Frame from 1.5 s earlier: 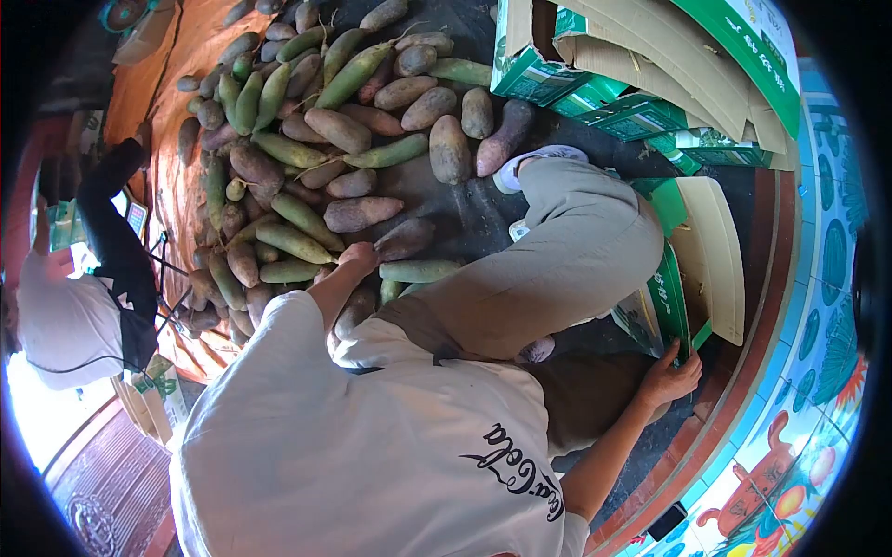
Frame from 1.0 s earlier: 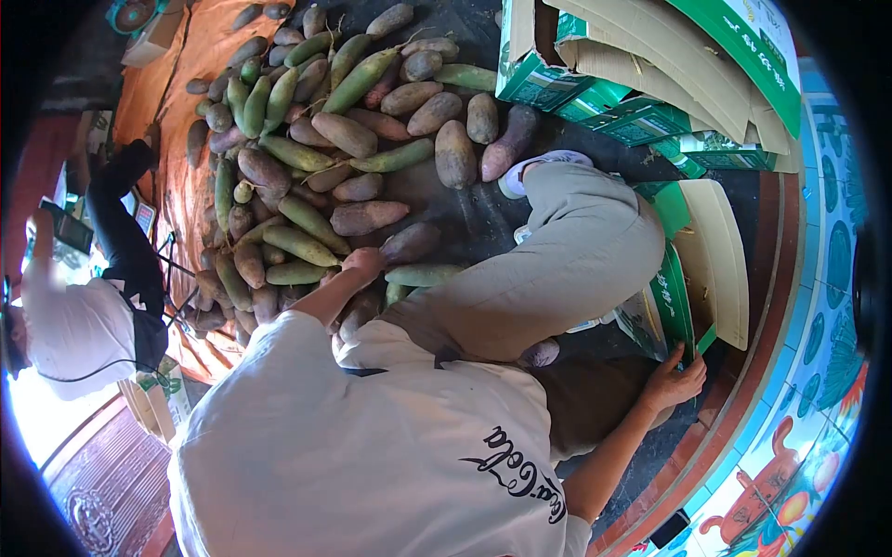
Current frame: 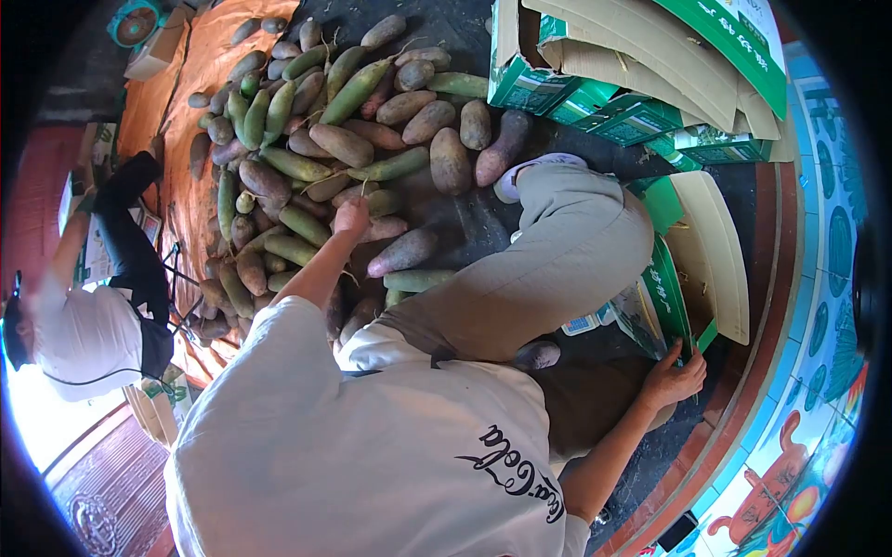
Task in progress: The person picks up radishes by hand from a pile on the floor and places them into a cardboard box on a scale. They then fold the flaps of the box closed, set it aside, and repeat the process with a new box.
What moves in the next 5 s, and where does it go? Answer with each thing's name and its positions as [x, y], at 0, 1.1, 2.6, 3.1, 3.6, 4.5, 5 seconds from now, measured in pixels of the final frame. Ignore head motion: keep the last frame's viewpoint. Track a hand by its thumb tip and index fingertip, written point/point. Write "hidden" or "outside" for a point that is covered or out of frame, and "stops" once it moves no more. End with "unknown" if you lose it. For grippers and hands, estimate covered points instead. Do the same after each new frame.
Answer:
stubby green radish with thin root: [378, 202] [391, 201] [545, 120] [716, 303] hidden hidden hidden
left hand: [364, 195]/[363, 205] [388, 195]/[383, 201] [484, 113]/[481, 159] [743, 286]/[736, 278] [652, 244]/[671, 195] [381, 266]/[378, 259] [409, 283]/[409, 269]
right hand: [682, 339]/[695, 347] [681, 341]/[694, 348] [681, 350]/[693, 356] [679, 355]/[692, 362] [680, 356]/[690, 366] [686, 366]/[716, 374] [697, 394]/[714, 400]

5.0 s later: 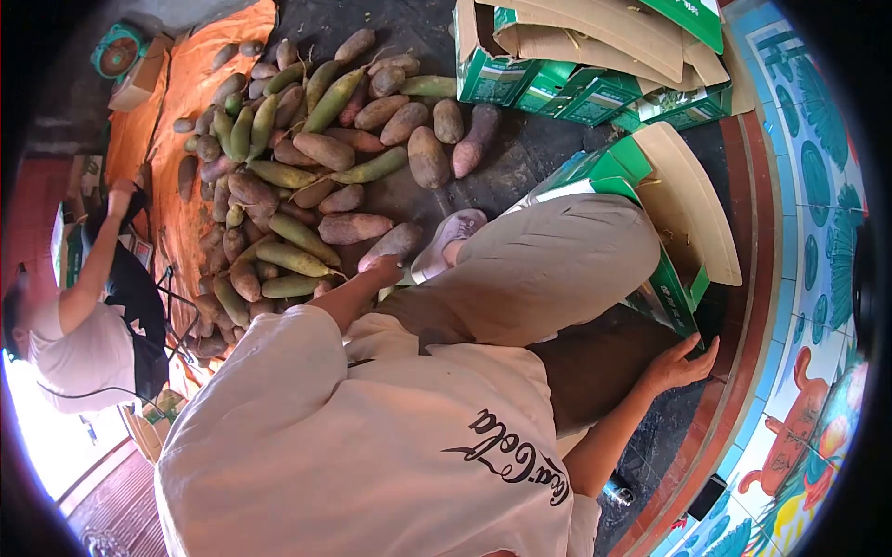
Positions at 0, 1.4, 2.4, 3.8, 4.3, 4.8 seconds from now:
dark olive-green radish: hidden [365, 309] [405, 110] hidden hidden hidden
left hand: [399, 277]/[398, 265] [394, 261]/[391, 267] [385, 107]/[351, 90] [398, 248]/[396, 241] [371, 302]/[366, 297] [383, 295]/[374, 288]
right hand: [699, 334]/[718, 337] [691, 327]/[708, 327] [688, 326]/[705, 323] [683, 320]/[698, 317] [682, 314]/[697, 309] [679, 315]/[694, 308]

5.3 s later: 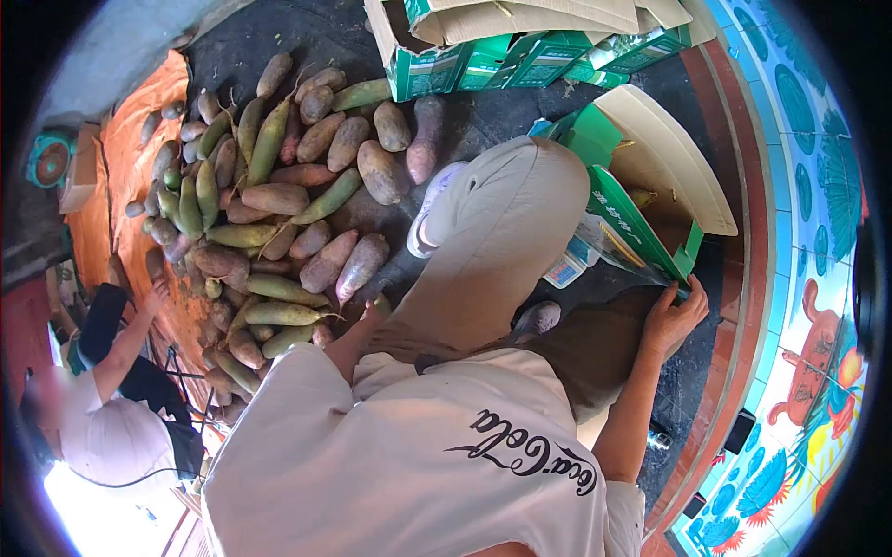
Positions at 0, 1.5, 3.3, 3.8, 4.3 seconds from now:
plump olive-green radish: [379, 306] [432, 104] hidden hidden hidden
left hand: [385, 314]/[371, 307] [443, 118]/[393, 73] unknown

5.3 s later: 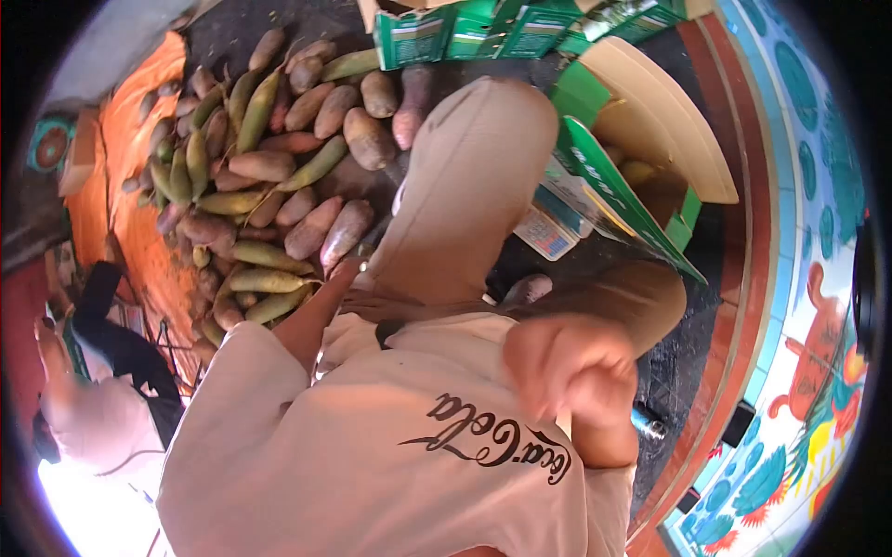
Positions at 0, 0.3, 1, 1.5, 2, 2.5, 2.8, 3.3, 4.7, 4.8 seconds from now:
long green radish: hidden [358, 261] [367, 248] [347, 266] [306, 209] [490, 4] [610, 116] [624, 155] stops
left hand: [356, 265]/[360, 256] [361, 270]/[366, 261] [374, 255]/[374, 253] [358, 263]/[358, 261] [305, 223]/[293, 200] [499, 38]/outside [655, 147]/[652, 108] [647, 178]/[663, 146] [313, 288]/[308, 275] [310, 296]/[303, 279]
right hand: [587, 402]/[554, 405] [641, 279]/[625, 301] [664, 296]/[661, 306] [662, 291]/[660, 299] [666, 268]/[692, 256] [665, 271]/[685, 263] [665, 277]/[685, 268] [663, 276]/[683, 263] [663, 301]/[661, 317] [661, 299]/[660, 315]

